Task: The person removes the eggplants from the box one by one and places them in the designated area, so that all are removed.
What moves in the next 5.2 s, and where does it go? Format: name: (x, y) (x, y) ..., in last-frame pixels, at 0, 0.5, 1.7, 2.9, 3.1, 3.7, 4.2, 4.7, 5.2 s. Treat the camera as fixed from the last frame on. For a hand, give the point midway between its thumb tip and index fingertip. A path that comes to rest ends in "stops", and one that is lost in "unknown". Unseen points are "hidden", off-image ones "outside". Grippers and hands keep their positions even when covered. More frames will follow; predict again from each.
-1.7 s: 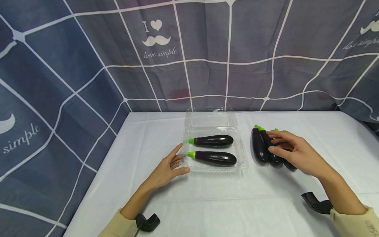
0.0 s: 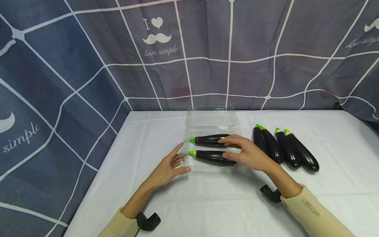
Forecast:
dark purple eggplant: (215, 157) (214, 156) (212, 155) (213, 153) (212, 151) (213, 148) (215, 146) (217, 141) (224, 136)
right hand: (220, 150) (211, 152) (210, 156) (210, 159) (210, 158) (209, 155) (210, 152) (213, 145) (221, 139)

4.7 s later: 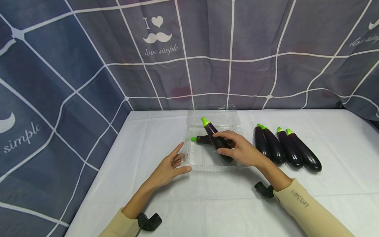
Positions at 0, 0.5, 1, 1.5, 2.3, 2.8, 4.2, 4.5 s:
dark purple eggplant: (218, 141) (225, 136) (240, 139) (258, 140) hidden (327, 154) (324, 151) (324, 152)
right hand: (214, 145) (222, 139) (237, 141) (258, 141) (300, 146) (316, 148) (318, 146) (319, 147)

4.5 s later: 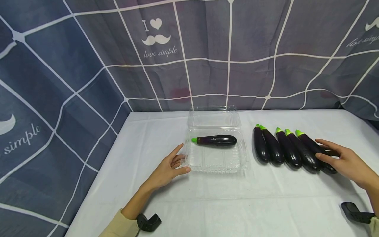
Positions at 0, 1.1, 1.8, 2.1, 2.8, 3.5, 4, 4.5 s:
right hand: (318, 147) (321, 147) (299, 141) (283, 144) (256, 146) (228, 144) (215, 141) (214, 140)

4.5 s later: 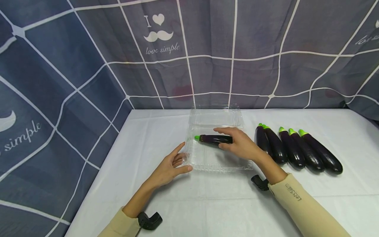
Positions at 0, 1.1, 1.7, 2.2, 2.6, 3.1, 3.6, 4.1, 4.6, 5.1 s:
dark purple eggplant: (218, 140) (217, 145) (218, 148) (216, 146) (216, 145) (217, 143) (218, 137) (222, 134) (238, 137) (263, 144)
right hand: (216, 139) (216, 150) (215, 153) (214, 151) (212, 149) (212, 147) (215, 141) (219, 139) (236, 141) (261, 147)

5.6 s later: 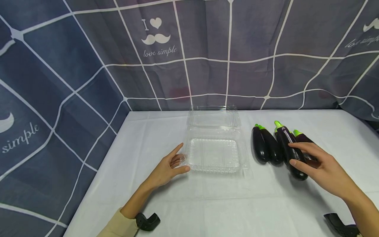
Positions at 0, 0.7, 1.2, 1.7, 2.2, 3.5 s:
dark purple eggplant: (291, 151) (333, 148) (336, 149) (331, 150) stops
right hand: (291, 154) (333, 145) (339, 145) (331, 146) (330, 147) (333, 146)

